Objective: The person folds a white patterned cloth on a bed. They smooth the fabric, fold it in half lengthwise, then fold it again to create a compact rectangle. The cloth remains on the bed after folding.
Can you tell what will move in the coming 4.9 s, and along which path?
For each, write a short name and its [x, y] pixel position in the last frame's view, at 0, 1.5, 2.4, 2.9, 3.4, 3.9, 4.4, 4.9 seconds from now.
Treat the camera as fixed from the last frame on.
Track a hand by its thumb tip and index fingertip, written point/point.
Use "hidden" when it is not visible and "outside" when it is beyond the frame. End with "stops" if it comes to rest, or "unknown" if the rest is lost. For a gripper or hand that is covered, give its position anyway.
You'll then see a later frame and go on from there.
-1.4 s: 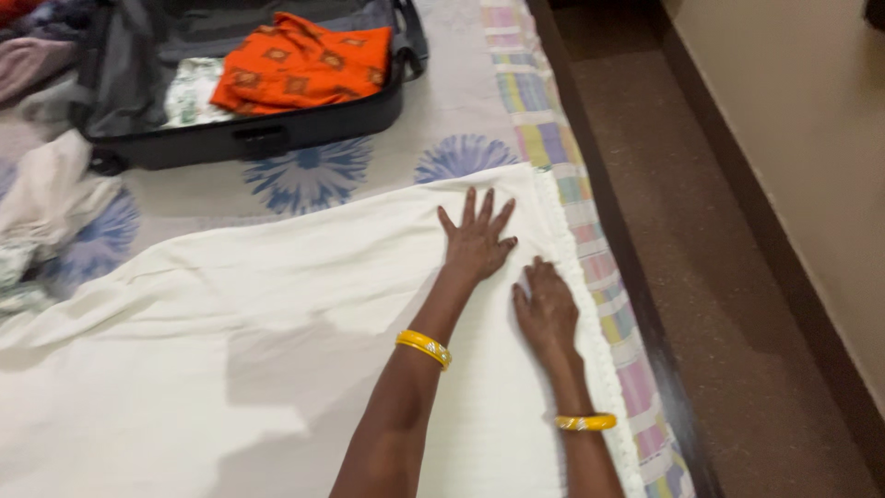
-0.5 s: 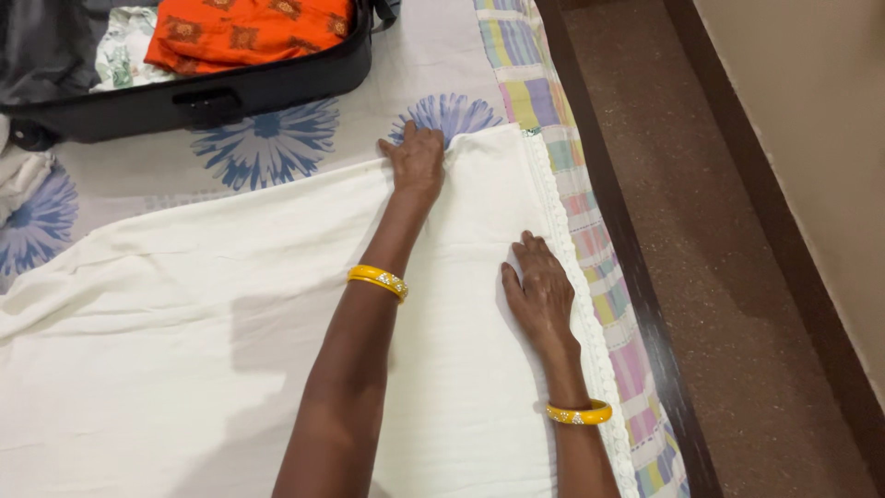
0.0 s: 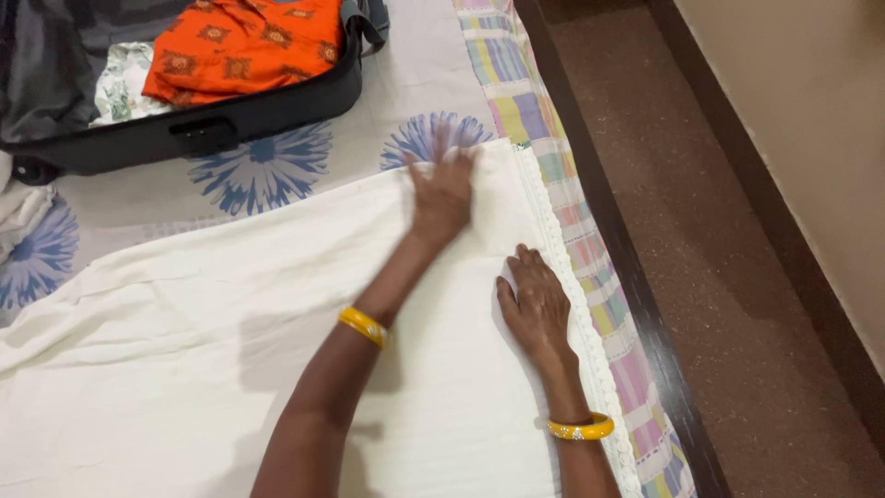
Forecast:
left hand: [454, 180]/[470, 144] [501, 254]/[493, 200] [490, 339]/[483, 280] [484, 315]/[480, 267] outside/[492, 456] outside/[481, 482] outside outside
right hand: [505, 279]/[515, 260] [511, 277]/[518, 262] [515, 269]/[527, 252] [516, 438]/[528, 398] [517, 430]/[526, 392] outside outside outside

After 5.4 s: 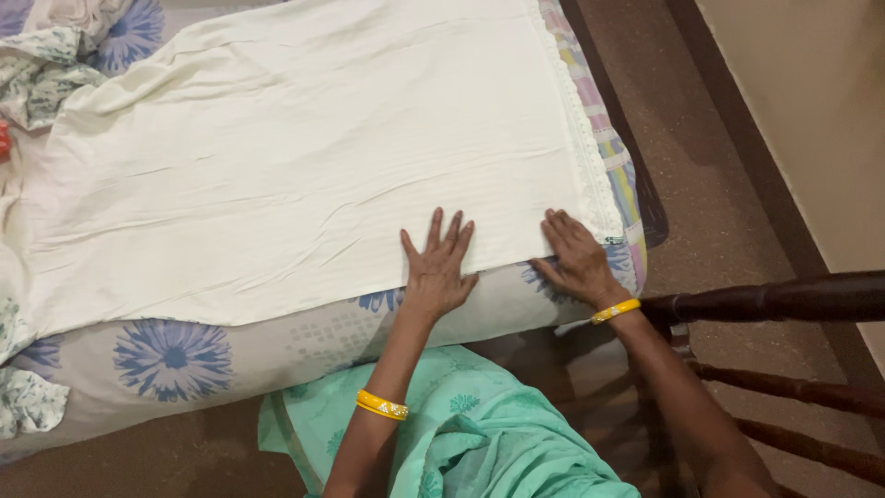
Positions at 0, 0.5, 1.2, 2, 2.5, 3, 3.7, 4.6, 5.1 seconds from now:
left hand: [476, 277]/[468, 221] [473, 273]/[465, 224] [474, 278]/[468, 232] [443, 261]/[456, 243] [425, 266]/[437, 248] [450, 288]/[454, 253] [444, 275]/[449, 261] [439, 271]/[448, 257] [431, 268]/[441, 254]
right hand: [532, 259]/[544, 219] [544, 251]/[550, 222] [547, 252]/[553, 217] [591, 250]/[581, 229] [594, 251]/[581, 228] [591, 240]/[586, 220] [578, 254]/[568, 237] [601, 241]/[595, 228] [600, 257]/[592, 233]

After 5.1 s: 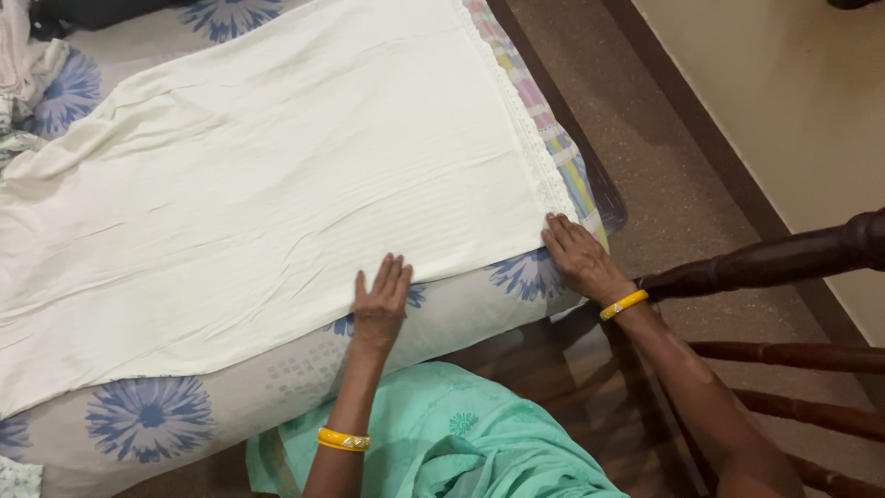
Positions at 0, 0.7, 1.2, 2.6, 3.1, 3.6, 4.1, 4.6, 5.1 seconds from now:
white garment with green pattern: [249, 187] [228, 183] [213, 162] [196, 154] [199, 154] [193, 180] [176, 189] [202, 187] [214, 178]
left hand: [398, 285]/[405, 269] [329, 264]/[328, 253] [312, 167]/[308, 165] [380, 161]/[373, 128] [390, 168]/[381, 129] [274, 245]/[249, 214] [153, 291]/[112, 286] [105, 273]/[55, 263] [117, 276]/[57, 268]
right hand: [560, 252]/[548, 230] [549, 206]/[544, 197] [509, 90]/[506, 94] [442, 113]/[445, 92] [461, 104]/[470, 81] [304, 227]/[296, 207] [279, 222]/[267, 201] [249, 192]/[236, 180] [246, 180]/[242, 171]

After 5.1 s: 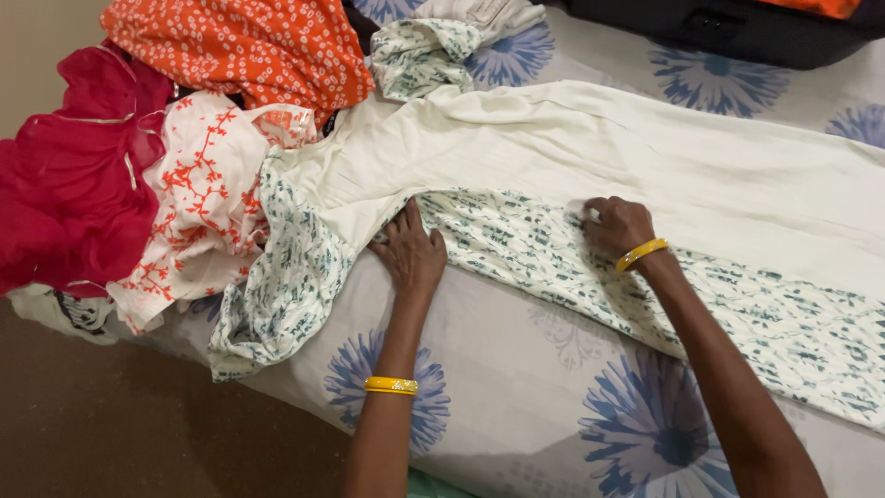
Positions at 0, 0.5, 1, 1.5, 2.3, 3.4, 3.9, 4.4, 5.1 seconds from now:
white garment with green pattern: [567, 201] [534, 202] [537, 201] [534, 201] [526, 202] [564, 206] [552, 205] [549, 199] [544, 200]
left hand: [437, 235]/[405, 197] [414, 234]/[394, 209] [341, 263]/[333, 257] [305, 227]/[237, 211] [206, 299]/[208, 291] [418, 226]/[398, 202] [407, 207]/[370, 181] [372, 196]/[366, 195] [383, 193]/[356, 177]
right hand: [592, 221]/[591, 209] [521, 225]/[521, 215] [414, 231]/[416, 217] [401, 203]/[414, 195] [396, 191]/[412, 192] [433, 82]/[437, 89] [396, 63]/[406, 67] [508, 225]/[521, 211] [340, 209]/[331, 176]

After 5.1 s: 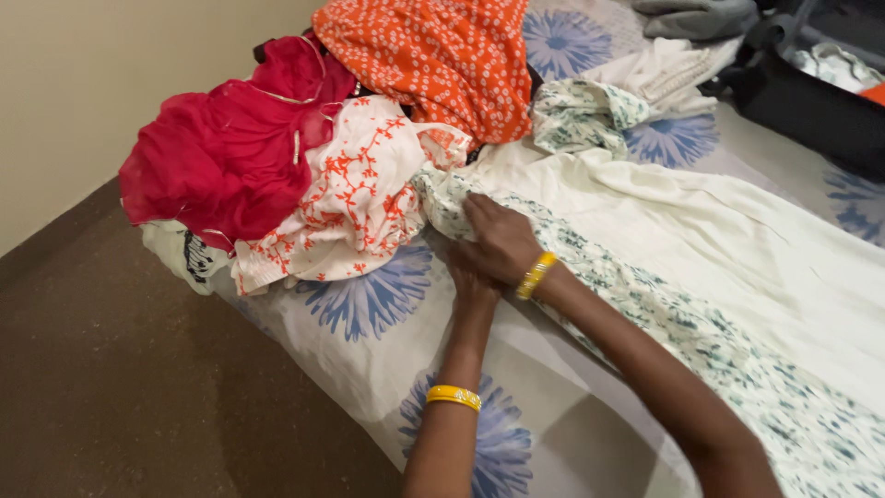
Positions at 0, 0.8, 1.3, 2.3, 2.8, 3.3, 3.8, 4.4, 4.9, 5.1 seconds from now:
white garment with green pattern: [678, 290] [662, 273] [645, 259] [637, 244] [625, 237] [629, 242] [634, 241] [615, 231] [614, 235] [608, 230]
left hand: [501, 235]/[479, 213] [495, 212]/[487, 202] [451, 214]/[453, 200] [409, 160]/[415, 155] [414, 156]/[425, 163] [443, 150]/[430, 129] [444, 144]/[422, 128] [430, 154]/[418, 130] [420, 145]/[421, 144] [408, 140]/[407, 141]
right hand: [465, 240]/[467, 208] [496, 193]/[502, 187] [511, 189]/[512, 188] [500, 194]/[499, 188] [498, 188]/[497, 179] [497, 189]/[498, 184] [500, 191]/[498, 182] [442, 161]/[438, 139] [450, 166]/[452, 155] [437, 189]/[461, 180]

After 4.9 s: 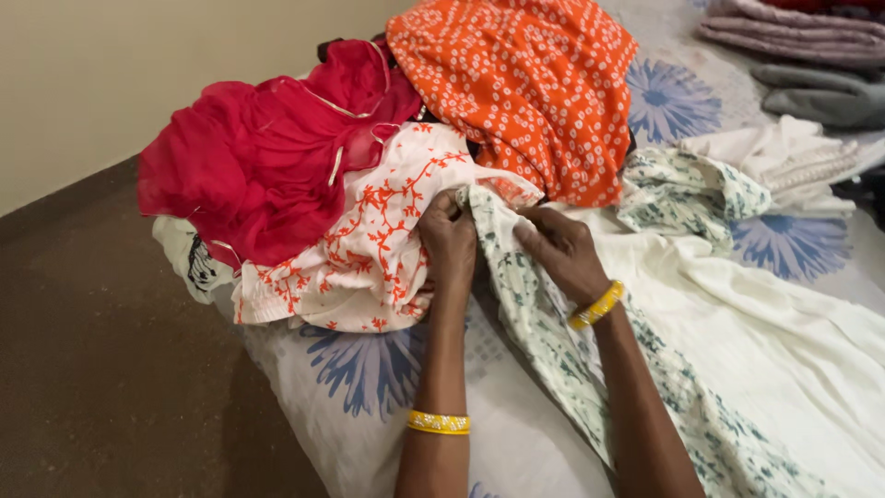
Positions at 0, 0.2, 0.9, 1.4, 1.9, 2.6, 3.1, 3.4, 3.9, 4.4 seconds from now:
white garment with green pattern: [719, 373] [707, 359] [717, 367] [727, 369] [730, 365] [737, 377] [738, 392] [787, 421] [836, 473] outside
left hand: [481, 197]/[482, 196] [468, 188]/[466, 188] [447, 192]/[448, 184] [444, 188]/[443, 181] [444, 202]/[440, 185] [472, 229]/[451, 177] [462, 203]/[450, 188] [557, 258]/[556, 227] [551, 272]/[533, 219] [630, 370]/[619, 305]
right hand: [514, 233]/[518, 216] [490, 253]/[520, 245] [532, 234]/[536, 231] [579, 243]/[580, 239] [570, 222]/[575, 224] [591, 213]/[604, 224] [495, 279]/[502, 244] [510, 286]/[509, 256] [592, 332]/[592, 321] outside/[827, 497]

